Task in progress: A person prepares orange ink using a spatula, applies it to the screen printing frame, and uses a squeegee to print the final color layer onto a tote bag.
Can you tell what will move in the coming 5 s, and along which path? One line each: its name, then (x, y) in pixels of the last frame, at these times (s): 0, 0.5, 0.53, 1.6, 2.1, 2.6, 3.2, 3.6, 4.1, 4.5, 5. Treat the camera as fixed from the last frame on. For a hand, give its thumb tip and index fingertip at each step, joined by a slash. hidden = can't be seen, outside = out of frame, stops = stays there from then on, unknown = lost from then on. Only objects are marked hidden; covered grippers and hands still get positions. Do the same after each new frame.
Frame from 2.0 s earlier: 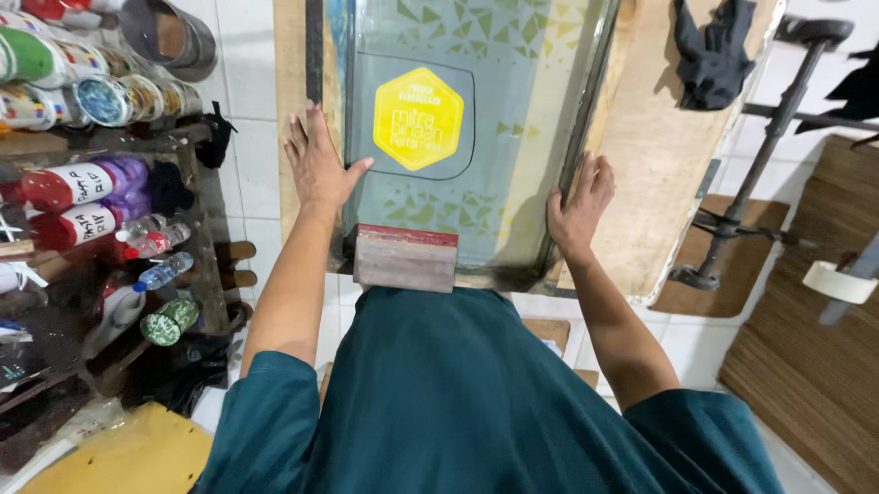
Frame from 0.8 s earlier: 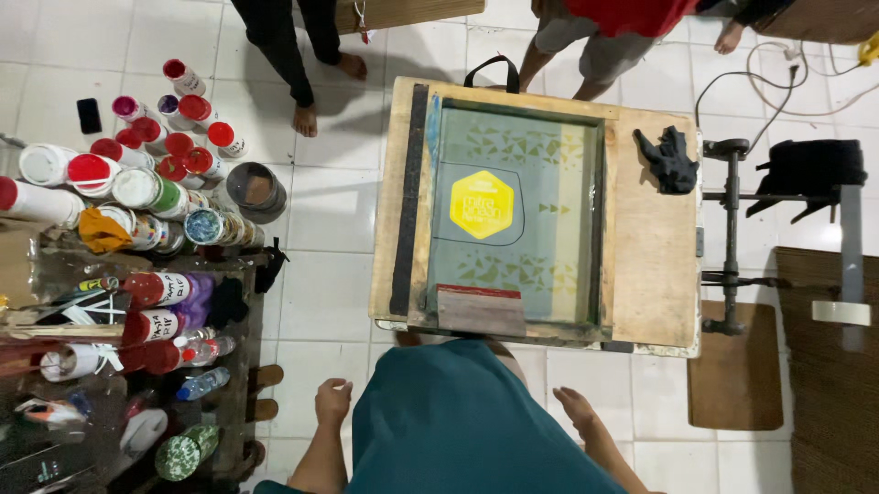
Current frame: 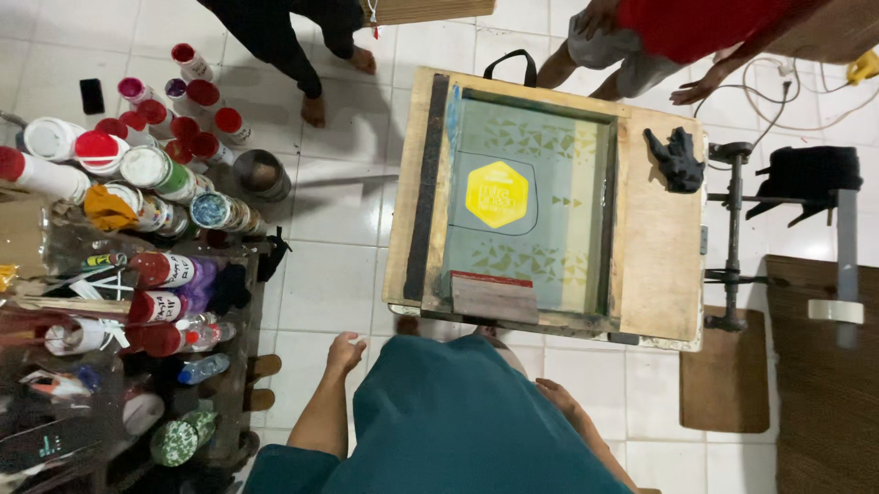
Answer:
white tub of orange ink: hidden hidden hidden (480, 122) (480, 122) (480, 122) (502, 271) (492, 274) (472, 277) (462, 274) (455, 270)
green plastic spatula: hidden hidden hidden (526, 105) (526, 105) (526, 105) (643, 246) (601, 269) (564, 270) (550, 276) (555, 274)
left hand: (372, 341)/(361, 338) (389, 343)/(376, 340) (389, 340)/(376, 337) (373, 335)/(362, 333) (389, 336)/(376, 334) (475, 269)/(435, 227) (528, 295)/(499, 238) (522, 294)/(487, 240) (504, 308)/(460, 246) (487, 293)/(449, 248) (483, 290)/(443, 250)
right hand: (525, 385)/(528, 377) (554, 357)/(561, 355) (554, 359)/(561, 356) (541, 380)/(548, 380) (558, 365)/(564, 362) (588, 318)/(582, 319) (580, 270)/(575, 265) (558, 309)/(561, 312) (534, 291)/(530, 290) (526, 304)/(519, 300) (525, 301)/(514, 282)

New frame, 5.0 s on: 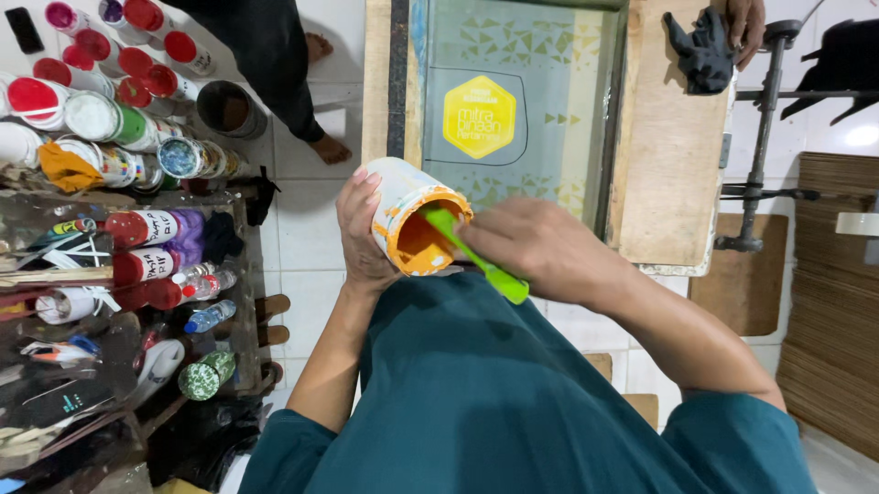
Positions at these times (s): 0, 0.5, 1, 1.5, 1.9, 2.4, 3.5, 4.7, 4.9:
white tub of orange ink: (413, 217) (401, 211) (362, 197) (343, 172) (322, 135) (391, 141) (390, 232) (406, 229) (408, 225)
green plastic spatula: (474, 254) (479, 260) (481, 234) (476, 228) (499, 226) (562, 234) (503, 168) (557, 179) (556, 182)
left hand: (432, 247)/(378, 206) (425, 233)/(365, 210) (377, 226)/(328, 215) (391, 237)/(335, 213) (395, 189)/(303, 161) (444, 186)/(347, 140) (439, 241)/(365, 226) (453, 248)/(385, 222) (456, 242)/(389, 215)
right hand: (469, 266)/(456, 244) (465, 275)/(463, 259) (459, 235)/(452, 251) (463, 221)/(459, 242) (511, 228)/(486, 242) (593, 237)/(571, 241) (514, 180)/(510, 180) (563, 199)/(561, 190) (562, 201)/(560, 196)

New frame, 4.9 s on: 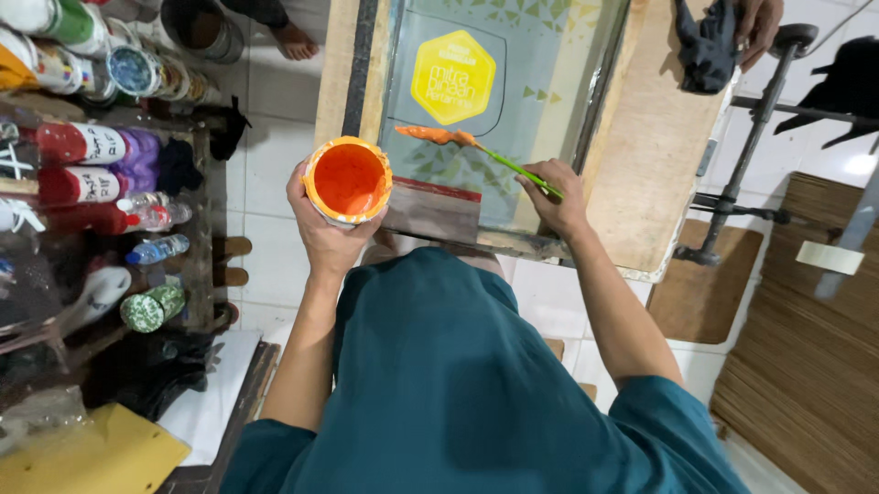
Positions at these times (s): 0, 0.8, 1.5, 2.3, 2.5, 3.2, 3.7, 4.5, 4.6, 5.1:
white tub of orange ink: (347, 184) (328, 169) (326, 167) (339, 165) (338, 166) (327, 166) (318, 169) (306, 163) (308, 160) (353, 134)
green plastic spatula: (505, 163) (499, 171) (500, 179) (492, 185) (484, 182) (507, 187) (448, 184) (436, 168) (438, 167) (482, 146)
left hand: (389, 212)/(310, 170) (365, 207)/(293, 150) (355, 206)/(289, 144) (370, 207)/(305, 141) (368, 208)/(304, 143) (357, 208)/(291, 142) (346, 208)/(277, 149) (333, 202)/(263, 142) (336, 200)/(265, 140) (358, 178)/(318, 111)
right hand: (519, 184)/(518, 178) (500, 189)/(500, 194) (503, 197)/(497, 202) (486, 205)/(489, 205) (479, 201)/(482, 201) (504, 213)/(502, 213) (440, 207)/(442, 204) (431, 191)/(433, 188) (432, 190)/(436, 187) (482, 164)/(477, 173)

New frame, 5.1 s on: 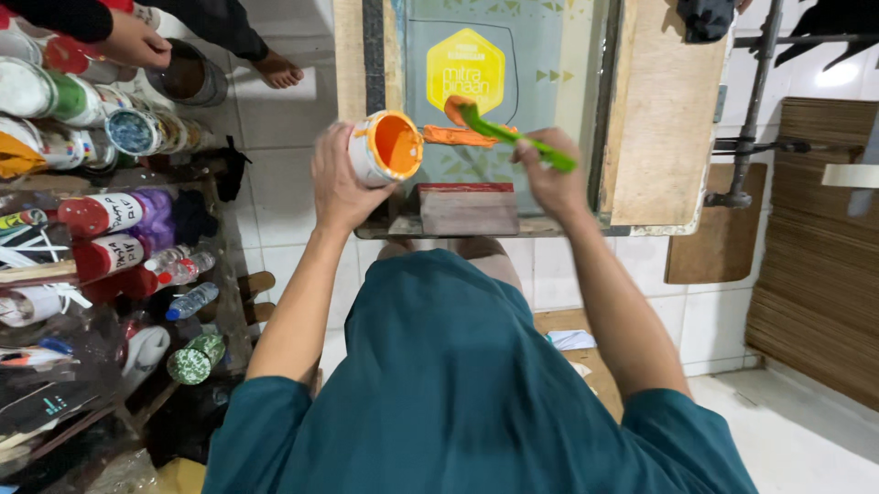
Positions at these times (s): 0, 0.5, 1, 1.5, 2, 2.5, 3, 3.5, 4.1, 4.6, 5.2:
white tub of orange ink: (385, 148) (597, 173) (707, 171) (699, 160) stops
green plastic spatula: (508, 134) (628, 170) (743, 157) (759, 153) (759, 153) hidden hidden hidden hidden hidden hidden
left hand: (398, 191)/(354, 133) (601, 224)/(582, 150) (717, 217)/(699, 142) (434, 114)/(401, 75) (416, 112)/(384, 65) (412, 123)/(385, 70) (410, 123)/(382, 71) stops
right hand: (523, 152)/(520, 162) (667, 205)/(701, 138) (668, 200)/(709, 163) (657, 177)/(715, 166) (616, 118)/(651, 91) (606, 118)/(635, 78) stops

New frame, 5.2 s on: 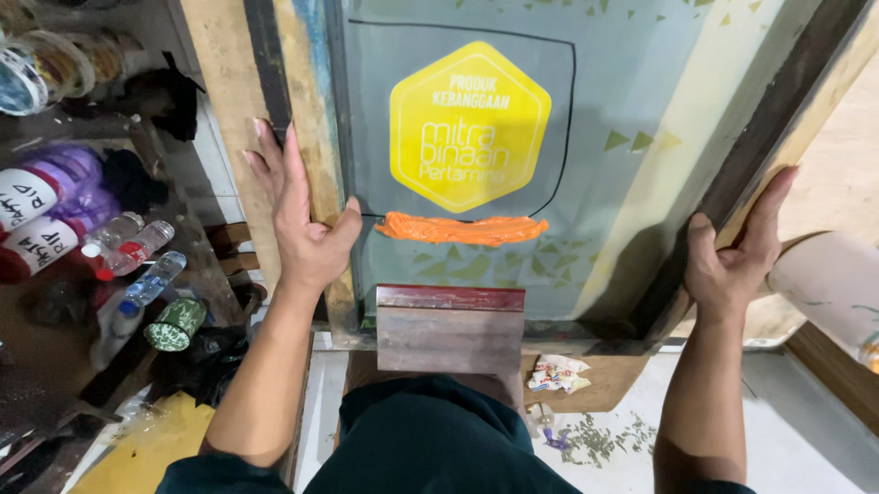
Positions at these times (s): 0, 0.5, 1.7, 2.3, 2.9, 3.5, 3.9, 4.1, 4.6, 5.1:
wooden squeegee with red blade: (449, 329) (449, 329) (449, 326) (469, 248) (449, 289) (457, 274) (468, 244) (475, 257) (470, 247) (462, 272)
left hand: (352, 212)/(287, 137) (352, 210)/(288, 137) (330, 192)/(290, 138) stops
right hand: (707, 226)/(795, 183) (707, 228)/(791, 184) (479, 359)/(434, 335) (457, 272)/(455, 265) (435, 320)/(427, 302) (439, 303)/(431, 284) (465, 265)/(453, 263) (450, 273)/(451, 266) (462, 274)/(445, 258) (449, 296)/(437, 282)

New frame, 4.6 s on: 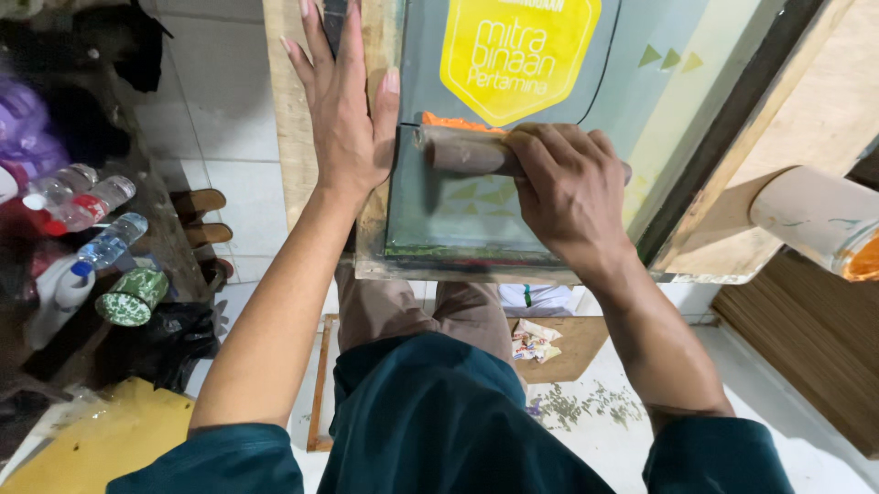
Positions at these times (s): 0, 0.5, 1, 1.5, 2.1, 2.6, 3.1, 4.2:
wooden squeegee with red blade: (522, 152) (517, 174) (520, 172) (523, 146) (522, 169) (515, 166) (508, 182) (511, 160)
right hand: (523, 170)/(510, 151) (516, 186)/(502, 174) (520, 186)/(505, 171) (514, 162)/(513, 155) (516, 179)/(510, 169) (510, 177)/(501, 167) (502, 193)/(490, 181) (517, 181)/(497, 157)

